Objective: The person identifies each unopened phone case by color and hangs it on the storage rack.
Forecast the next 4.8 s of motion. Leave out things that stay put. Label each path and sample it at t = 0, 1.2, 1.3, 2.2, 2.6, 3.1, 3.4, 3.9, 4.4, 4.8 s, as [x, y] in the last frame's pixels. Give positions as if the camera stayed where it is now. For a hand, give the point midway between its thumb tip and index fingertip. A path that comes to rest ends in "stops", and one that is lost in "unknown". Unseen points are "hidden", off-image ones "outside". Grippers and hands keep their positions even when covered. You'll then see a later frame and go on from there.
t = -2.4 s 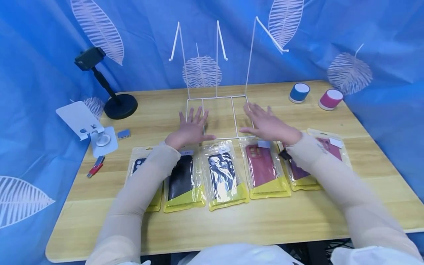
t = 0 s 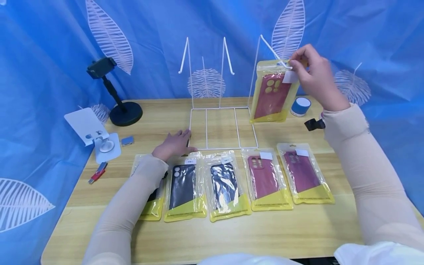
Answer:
pink phone case in yellow pouch: [273, 92] [260, 63] stops
pink phone case in yellow pouch: [303, 173] [303, 173] [303, 173] [307, 172] [305, 154] [304, 128] [298, 111] [287, 95] [273, 85] [263, 73]
right hand: [293, 57] [285, 39] [288, 51] [303, 147] [305, 126] [309, 102] [307, 83] [298, 63] [284, 54] [277, 45]

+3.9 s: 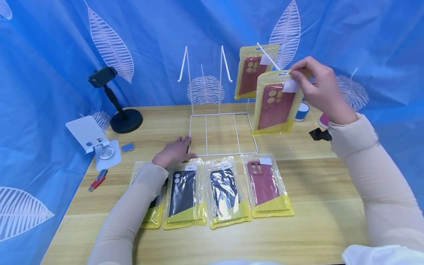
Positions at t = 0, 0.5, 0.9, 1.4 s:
pink phone case in yellow pouch: [278, 104] [266, 94] [258, 82] [255, 77]
right hand: [294, 70] [281, 62] [274, 52] [270, 46]

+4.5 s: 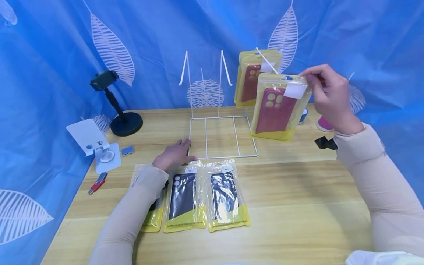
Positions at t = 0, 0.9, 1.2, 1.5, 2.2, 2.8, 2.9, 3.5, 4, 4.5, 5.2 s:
pink phone case in yellow pouch: [278, 107] [262, 88] [259, 87] [262, 86] stops
black phone case in yellow pouch: [225, 194] [225, 194] [225, 194] [225, 194] [225, 194] [224, 194] [224, 194] [224, 180] [237, 118] [232, 109] [227, 90]
right hand: [308, 73] [283, 56] [282, 53] [284, 85] [250, 145] [251, 146] [251, 146] [250, 146] [247, 148] [251, 146] [251, 146]

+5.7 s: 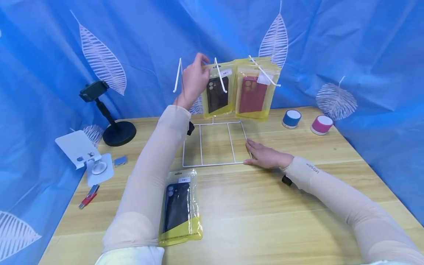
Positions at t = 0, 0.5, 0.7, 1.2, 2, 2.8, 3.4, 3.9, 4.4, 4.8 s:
black phone case in yellow pouch: [179, 206] [179, 206] [179, 206] [179, 206] [178, 205] [221, 139] [223, 122] [219, 104] [218, 95] [216, 95]
left hand: [208, 61] [204, 79] [198, 112] [164, 176] [168, 170] [202, 107] [211, 89] [207, 76] [206, 68] [202, 72]

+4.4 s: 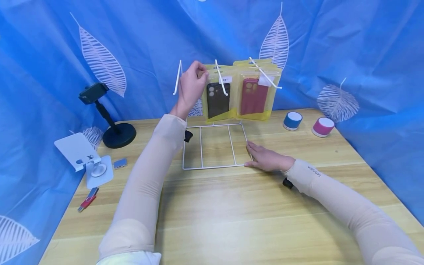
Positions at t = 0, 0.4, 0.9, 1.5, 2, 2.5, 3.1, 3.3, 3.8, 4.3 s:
black phone case in yellow pouch: [139, 217] [139, 217] [139, 217] [139, 217] [136, 219] [135, 220] [159, 217] [183, 213] [231, 144] [236, 128]
left hand: [207, 69] [202, 73] [196, 111] [148, 175] [136, 183] [136, 181] [160, 163] [172, 155] [210, 114] [221, 92]

